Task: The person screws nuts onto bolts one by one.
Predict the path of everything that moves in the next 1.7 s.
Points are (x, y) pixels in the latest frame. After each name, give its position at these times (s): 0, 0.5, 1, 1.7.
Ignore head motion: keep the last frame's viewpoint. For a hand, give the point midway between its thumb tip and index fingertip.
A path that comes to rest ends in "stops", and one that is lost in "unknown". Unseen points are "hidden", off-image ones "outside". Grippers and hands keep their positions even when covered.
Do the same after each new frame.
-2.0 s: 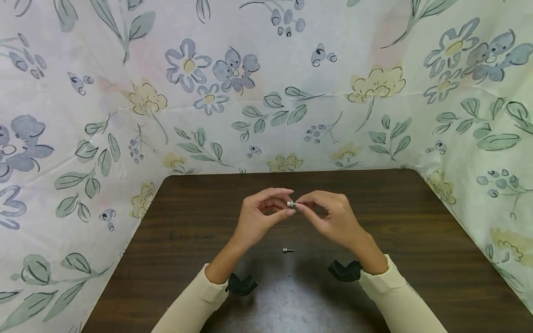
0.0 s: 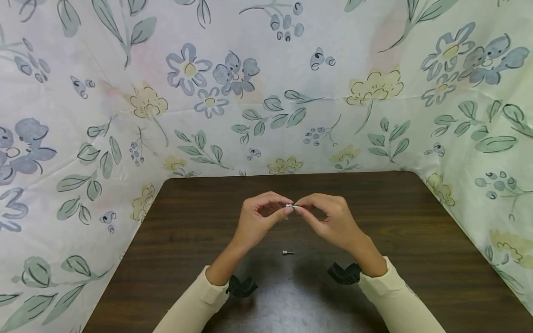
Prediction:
silver bolt: (291, 206) (289, 207) (289, 204) (285, 222)
small metal nut: (293, 206) (292, 207) (291, 204) (286, 222)
left hand: (291, 206) (289, 208) (287, 205) (285, 224)
right hand: (295, 211) (293, 211) (292, 209) (288, 225)

